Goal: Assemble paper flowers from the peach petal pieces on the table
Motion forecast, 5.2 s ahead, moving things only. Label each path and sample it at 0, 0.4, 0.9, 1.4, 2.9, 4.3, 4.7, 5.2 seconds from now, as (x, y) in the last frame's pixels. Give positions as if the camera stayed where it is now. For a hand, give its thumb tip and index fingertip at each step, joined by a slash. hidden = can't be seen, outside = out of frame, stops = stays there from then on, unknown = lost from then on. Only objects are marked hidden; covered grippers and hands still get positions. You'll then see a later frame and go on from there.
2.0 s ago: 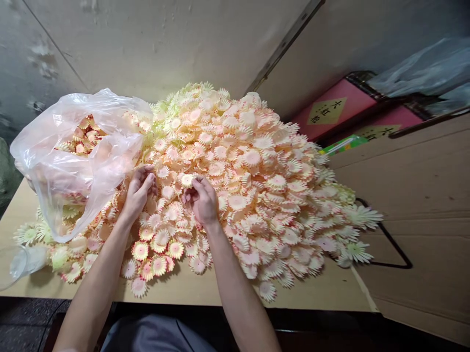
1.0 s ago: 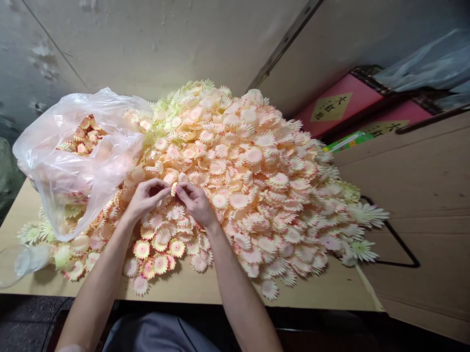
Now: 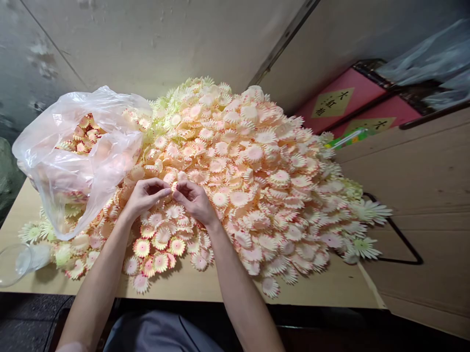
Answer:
pale peach paper petal stack: (174, 186) (174, 185) (173, 184) (173, 185) (192, 171) (174, 179) (175, 184) (174, 186)
left hand: (174, 192)/(170, 192) (173, 188)/(170, 190) (173, 192)/(170, 191) (173, 191)/(169, 192) (151, 171)/(148, 174) (170, 186)/(167, 176) (174, 192)/(171, 186) (174, 191)/(172, 192)
right hand: (173, 193)/(174, 193) (174, 193)/(174, 192) (175, 192)/(174, 193) (173, 195)/(174, 193) (194, 177)/(195, 180) (182, 183)/(178, 183) (179, 188)/(180, 188) (176, 191)/(177, 191)

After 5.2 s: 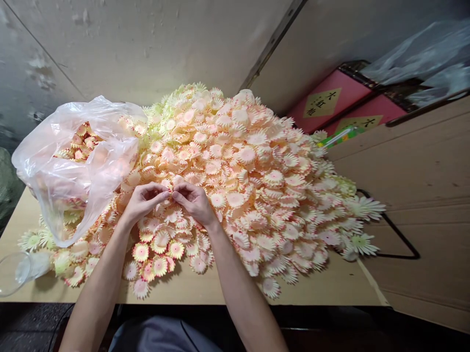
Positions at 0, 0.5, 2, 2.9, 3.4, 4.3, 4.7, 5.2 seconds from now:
pale peach paper petal stack: (170, 190) (170, 190) (196, 173) (170, 187) stops
left hand: (171, 195)/(169, 195) (171, 196)/(168, 196) (163, 187)/(159, 191) (173, 194)/(168, 197) stops
right hand: (173, 195)/(174, 195) (174, 194)/(173, 196) (203, 172)/(199, 181) (174, 192)/(172, 193) (174, 193)/(173, 194) (178, 190)/(177, 192) (171, 195)/(170, 193) (170, 197)/(170, 194)

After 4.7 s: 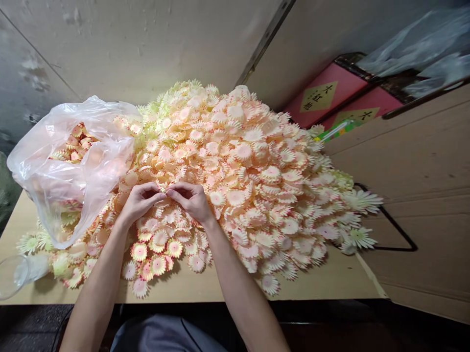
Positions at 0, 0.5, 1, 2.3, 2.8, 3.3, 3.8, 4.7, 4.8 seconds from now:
right hand: (168, 194)/(167, 193) (167, 196)/(167, 193) (171, 192)/(170, 196) (193, 173)/(189, 185) (169, 195)/(167, 192) (169, 194)/(166, 193) (174, 186)/(173, 189) (172, 186)/(172, 189) (171, 188)/(171, 190)

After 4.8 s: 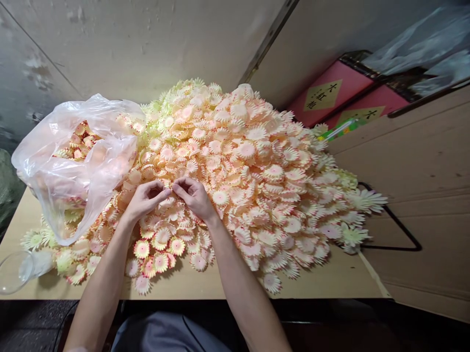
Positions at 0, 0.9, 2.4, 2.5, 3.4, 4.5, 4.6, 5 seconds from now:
pale peach paper petal stack: (170, 186) (178, 180) (187, 173) (185, 174) (166, 185) (174, 185) stops
left hand: (173, 192)/(166, 196) (173, 191)/(161, 201) (163, 189)/(149, 194) (165, 188)/(154, 189) (168, 190)/(163, 193) (171, 193)/(166, 195) stops
right hand: (174, 186)/(173, 188) (180, 175)/(181, 182) (194, 169)/(194, 175) (191, 171)/(190, 176) (170, 189)/(169, 187) (179, 181)/(177, 187) stops

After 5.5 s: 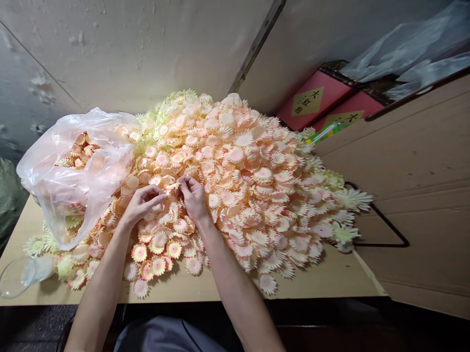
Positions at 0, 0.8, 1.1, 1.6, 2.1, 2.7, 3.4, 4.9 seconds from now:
red-edged yellow paper petal stack: (145, 235) (145, 235) (145, 235) (145, 235) (137, 235) (175, 199) (165, 191) (159, 186)
left hand: (168, 197)/(162, 200) (158, 191)/(155, 189) (158, 192)/(156, 186) (157, 192)/(156, 186) (157, 193)/(156, 186) (162, 200)/(161, 189) (167, 201)/(163, 184) (159, 194)/(157, 176)
right hand: (180, 180)/(178, 185) (179, 181)/(176, 175) (175, 195)/(165, 189) (171, 211)/(160, 196) (143, 240)/(136, 240) (180, 202)/(184, 192) (168, 195)/(171, 185) (183, 256)/(174, 260)

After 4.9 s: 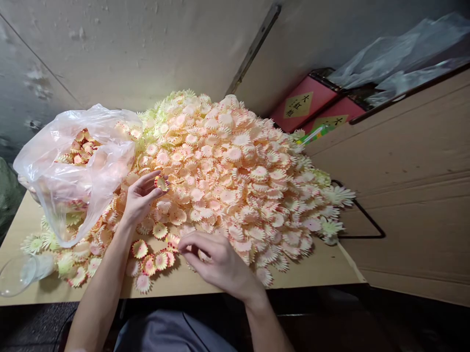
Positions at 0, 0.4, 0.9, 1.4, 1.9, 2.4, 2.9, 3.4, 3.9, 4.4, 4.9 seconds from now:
red-edged yellow paper petal stack: (162, 183) (163, 187) (164, 191) (170, 189) (172, 189) (171, 186) (172, 191) stops
left hand: (162, 190)/(159, 173) (168, 199)/(165, 178) (168, 193)/(168, 195) (172, 198)/(170, 181) (172, 198)/(173, 183) (170, 196)/(169, 181) (174, 202)/(173, 183) (174, 203)/(173, 184) stops
right hand: (187, 250)/(179, 253) (177, 232)/(177, 234) (182, 180)/(180, 187) (177, 190)/(167, 188) (182, 183)/(169, 184) (179, 186)/(175, 192) (174, 193)/(173, 195) stops

